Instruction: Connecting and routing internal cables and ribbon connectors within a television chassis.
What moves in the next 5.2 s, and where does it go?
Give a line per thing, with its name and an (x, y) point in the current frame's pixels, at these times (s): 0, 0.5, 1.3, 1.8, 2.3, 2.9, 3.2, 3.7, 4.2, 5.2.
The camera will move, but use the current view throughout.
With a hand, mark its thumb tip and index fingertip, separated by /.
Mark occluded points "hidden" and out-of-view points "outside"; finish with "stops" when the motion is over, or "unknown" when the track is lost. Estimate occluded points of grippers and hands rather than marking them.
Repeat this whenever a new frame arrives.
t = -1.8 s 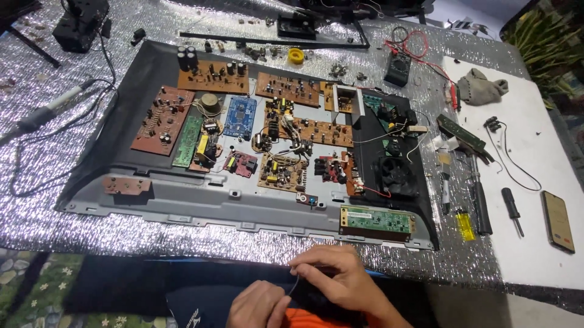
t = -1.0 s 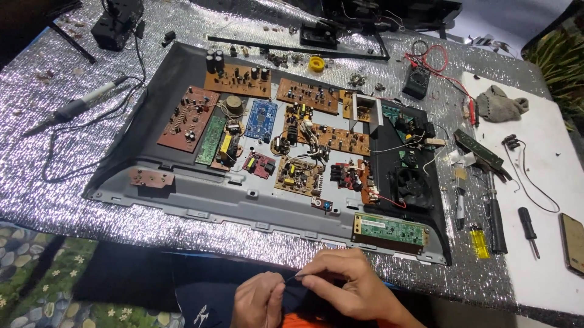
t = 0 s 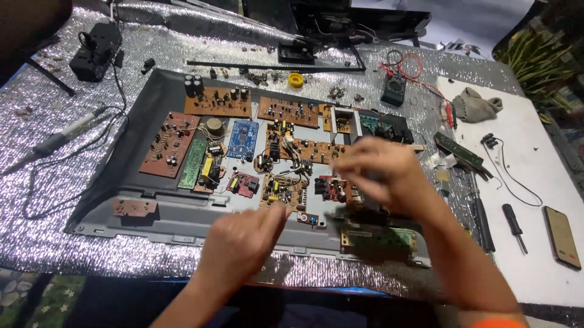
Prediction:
short thin wire: (295, 176) (299, 86) (268, 93) (267, 92) (279, 101) (281, 102) (280, 103) stops
left hand: (285, 215)/(273, 213) (295, 89)/(287, 87) (248, 98)/(250, 107) (262, 96)/(253, 107) (271, 110)/(266, 115) (267, 108)/(264, 118) (272, 113)/(264, 118) (271, 109)/(262, 113) (265, 111)/(263, 118) (260, 111)/(261, 118)
right hand: (342, 170)/(335, 168) (308, 84)/(304, 83) (278, 99)/(273, 93) (277, 94)/(271, 89) (288, 103)/(282, 98) (289, 105)/(283, 99) (289, 106)/(282, 101) (286, 103)/(280, 99) (287, 106)/(281, 102) (285, 108)/(279, 104)

